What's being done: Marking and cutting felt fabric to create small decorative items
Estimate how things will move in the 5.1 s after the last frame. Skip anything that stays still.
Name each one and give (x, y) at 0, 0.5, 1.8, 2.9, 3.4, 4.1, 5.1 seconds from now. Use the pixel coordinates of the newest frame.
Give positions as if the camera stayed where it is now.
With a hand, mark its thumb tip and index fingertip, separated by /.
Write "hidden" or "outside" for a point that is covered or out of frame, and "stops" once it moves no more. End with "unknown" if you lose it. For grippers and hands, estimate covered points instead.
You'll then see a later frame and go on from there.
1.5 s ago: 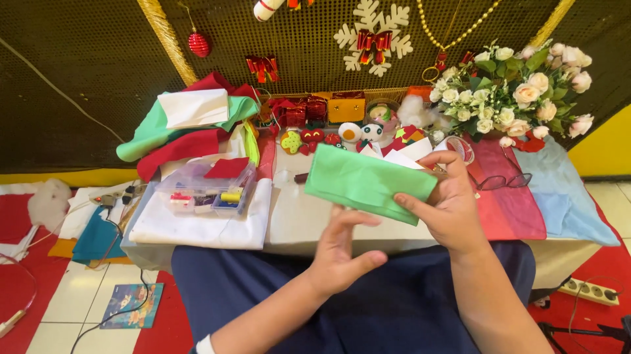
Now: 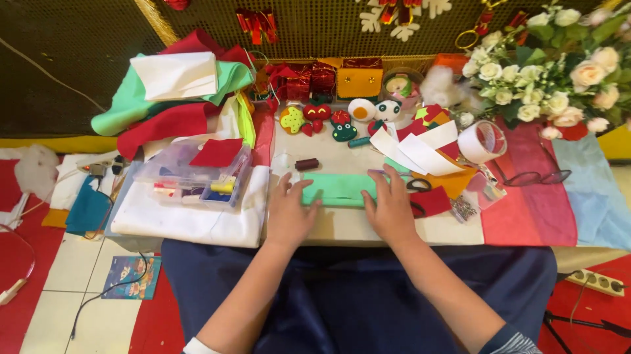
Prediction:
mint green felt pouch: (338, 190) (339, 192) (310, 178) stops
small red felt rectangle: (431, 202) (431, 202) (449, 160) (331, 213) (338, 214) (342, 208) (349, 207)
purple pen: (394, 173) (394, 173) (394, 173) (394, 173) (389, 166) (414, 181) (417, 208)
left hand: (320, 204)/(311, 182) (345, 213)/(333, 181) (325, 208)/(326, 181) (360, 264)/(354, 212) (336, 222)/(333, 195) (346, 228)/(343, 202) (335, 230)/(331, 197)
right hand: (364, 191)/(370, 170) (348, 212)/(352, 179) (466, 181)/(465, 170) (388, 187)/(391, 170) (394, 169)/(394, 165) (405, 182)/(405, 181) (382, 205)/(389, 200)

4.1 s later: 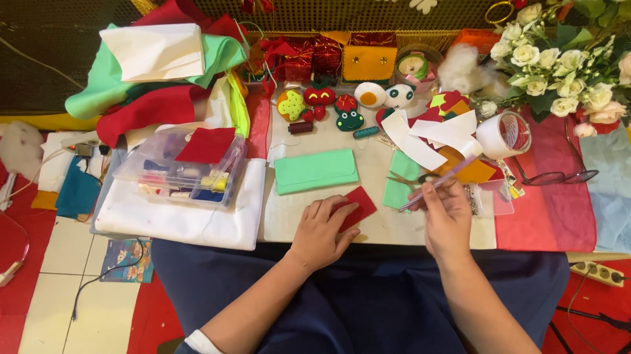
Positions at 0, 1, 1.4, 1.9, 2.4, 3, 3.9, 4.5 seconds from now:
small red felt rectangle: (355, 207) (363, 206) (359, 209) (357, 206) (357, 206) (357, 206) (368, 210) (371, 210)
purple pen: (439, 182) (439, 212) (408, 215) (406, 214) (399, 211) (402, 210) (397, 229) (395, 229)
left hand: (360, 230)/(357, 201) (347, 230)/(343, 195) (346, 212)/(345, 210) (292, 187)/(286, 188) (252, 132)/(248, 95) (294, 153)/(287, 128) (364, 230)/(344, 179) (369, 227)/(350, 180)
right hand: (429, 185)/(430, 183) (400, 207)/(408, 202) (373, 212)/(375, 208) (370, 213)/(371, 208) (370, 213)/(369, 208) (369, 211)/(369, 207) (383, 219)/(381, 205) (385, 220)/(383, 210)

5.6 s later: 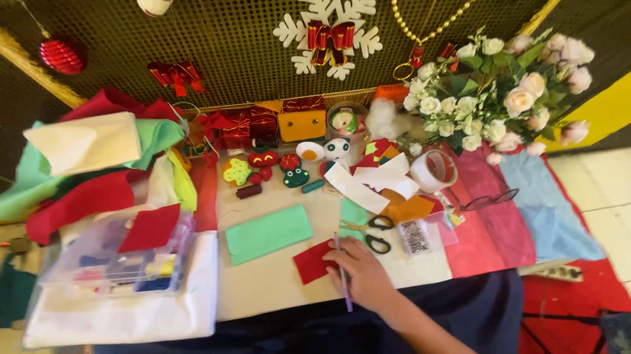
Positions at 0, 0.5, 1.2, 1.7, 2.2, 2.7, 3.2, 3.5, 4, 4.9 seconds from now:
purple pen: (342, 272) (345, 273) (344, 270) (343, 269) (344, 268) (347, 271) (369, 239) (362, 238) (354, 250) (350, 251)
right hand: (330, 270)/(327, 258) (332, 271)/(328, 258) (329, 270)/(327, 255) (329, 265)/(325, 255) (329, 265)/(327, 252) (326, 266)/(328, 254) (345, 245)/(341, 242) (335, 243)/(334, 239) (327, 255)/(327, 247) (324, 254)/(324, 247)

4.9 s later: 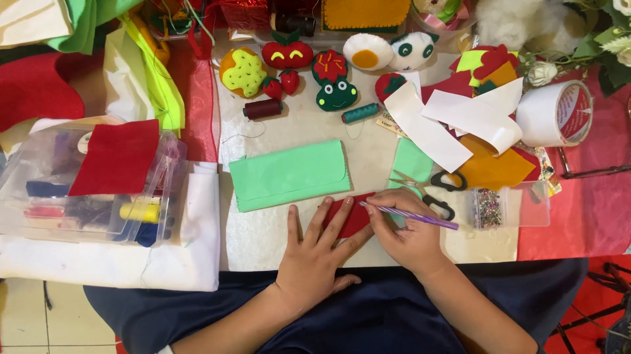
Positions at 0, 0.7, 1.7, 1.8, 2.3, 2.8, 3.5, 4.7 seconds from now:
small red felt rectangle: (349, 215) (350, 217) (354, 211) (350, 209) (342, 197) (357, 201) (366, 207) (366, 207)
purple pen: (410, 215) (410, 216) (407, 180) (397, 173) (256, 111) (384, 153) (473, 136) (593, 295)
maroon thread spool: (262, 109) (262, 109) (262, 109) (262, 109) (262, 106) (380, 163) (428, 156) (245, 132)
left hand: (357, 283)/(372, 222) (355, 282)/(373, 222) (356, 271)/(361, 227) (359, 274)/(366, 228) (351, 263)/(368, 218) (350, 261)/(366, 215) (340, 225)/(336, 181) (255, 146)/(251, 116)
right hand: (370, 210)/(373, 203) (370, 212)/(373, 204) (406, 186)/(394, 168) (383, 176)/(380, 160) (281, 111)/(269, 90) (373, 169)/(384, 150) (438, 146)/(412, 122) (515, 246)/(500, 227)

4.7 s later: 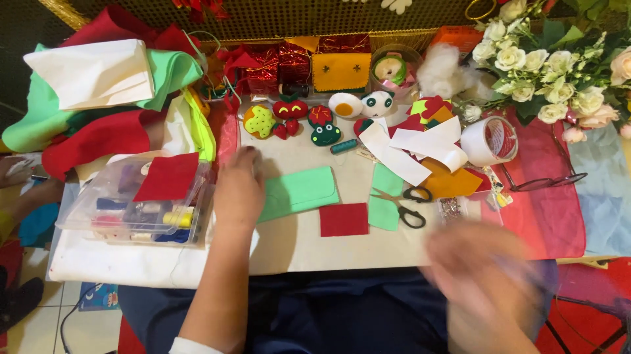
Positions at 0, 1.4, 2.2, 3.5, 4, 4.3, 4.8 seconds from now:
purple pen: (513, 267) hidden (362, 234) (403, 236) (398, 226) (395, 230) (390, 232)
left hand: (262, 178)/(260, 155) (355, 272)/(369, 224) (350, 265)/(352, 226) (342, 244)/(337, 209) (335, 232)/(338, 212) stops
right hand: (455, 237)/(443, 224) outside (343, 237)/(349, 211) (365, 226)/(365, 221) (361, 220)/(366, 218) (359, 217)/(363, 219) (356, 216)/(361, 218)

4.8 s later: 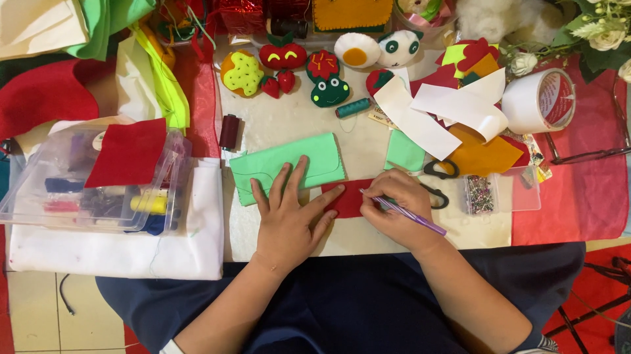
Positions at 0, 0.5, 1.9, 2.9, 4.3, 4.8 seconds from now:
purple pen: (404, 212) (440, 210) (429, 238) (419, 201) (403, 216) (418, 212)
white paper strip: (415, 120) (415, 120) (346, 199) (335, 197) (333, 203) (333, 204)
left hand: (335, 211)/(343, 187) (330, 204)/(329, 189) (318, 201)/(301, 170) (369, 269)/(371, 207) (359, 267)/(363, 211) (359, 268)/(366, 210)
right hand: (363, 192)/(370, 196) (388, 183)/(386, 178) (389, 210)/(403, 201) (371, 195)/(376, 193) (359, 200)/(364, 202) (372, 198)/(373, 201)

